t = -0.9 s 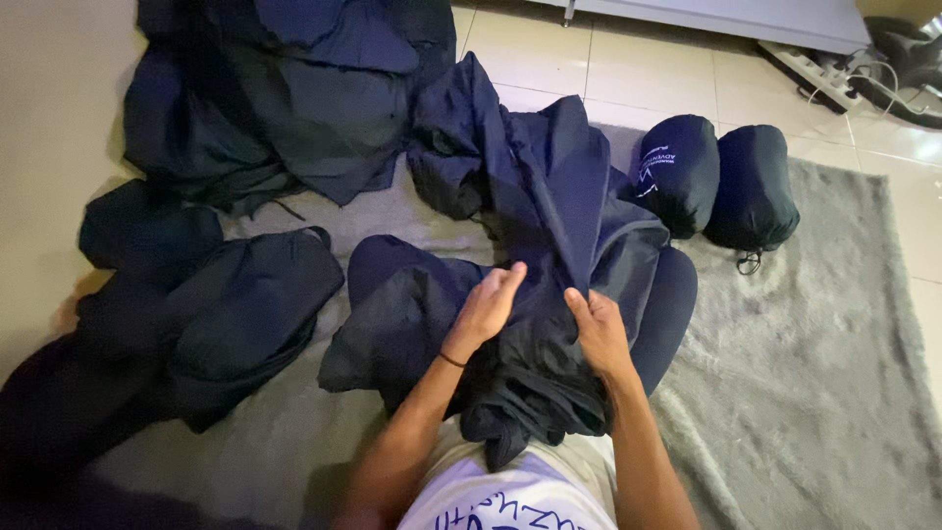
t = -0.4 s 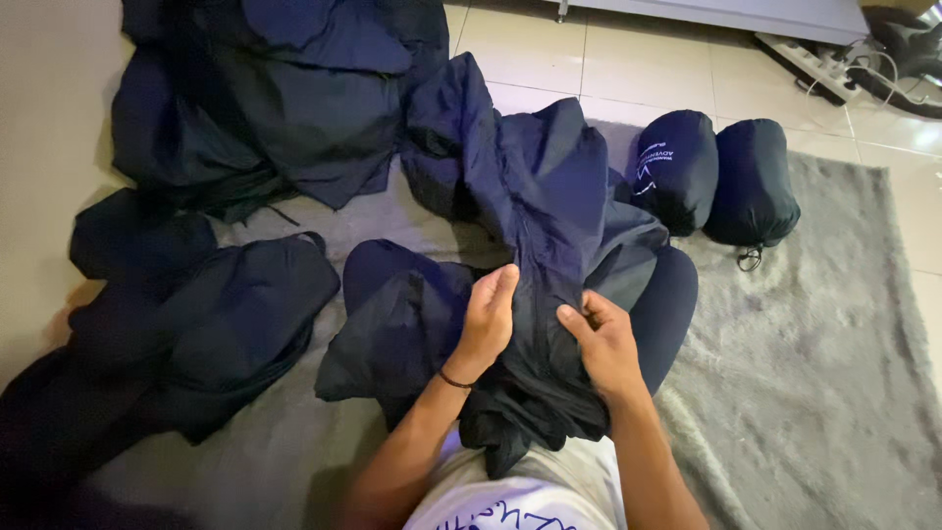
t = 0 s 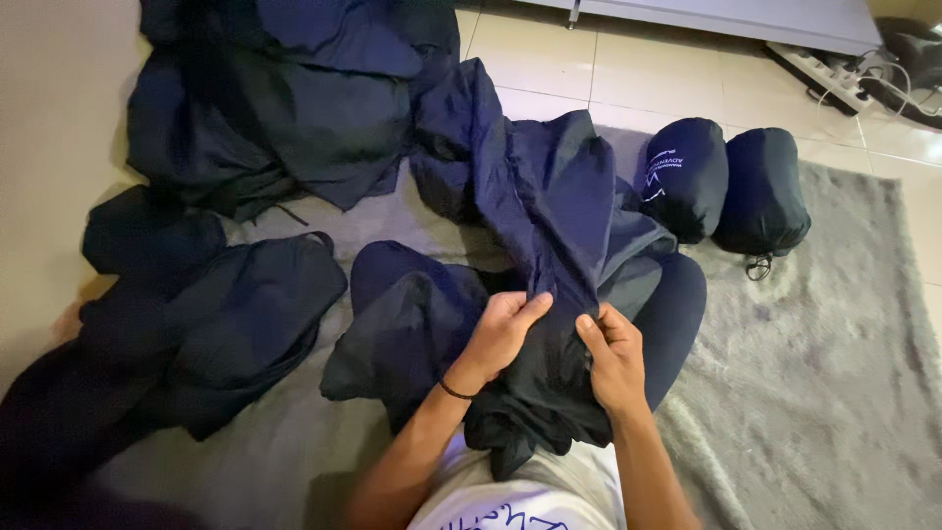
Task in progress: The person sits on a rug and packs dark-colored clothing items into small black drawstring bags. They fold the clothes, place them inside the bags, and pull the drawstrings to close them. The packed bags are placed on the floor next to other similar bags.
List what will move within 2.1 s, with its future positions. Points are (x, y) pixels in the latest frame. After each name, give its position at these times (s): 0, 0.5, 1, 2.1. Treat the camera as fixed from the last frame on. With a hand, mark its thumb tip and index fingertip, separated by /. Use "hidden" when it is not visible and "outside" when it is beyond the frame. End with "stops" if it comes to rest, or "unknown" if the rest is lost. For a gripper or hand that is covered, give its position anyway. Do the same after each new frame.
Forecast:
left hand: (536, 293)/(532, 324) (526, 299)/(521, 334) (524, 302)/(516, 336) (548, 338)/(547, 344)

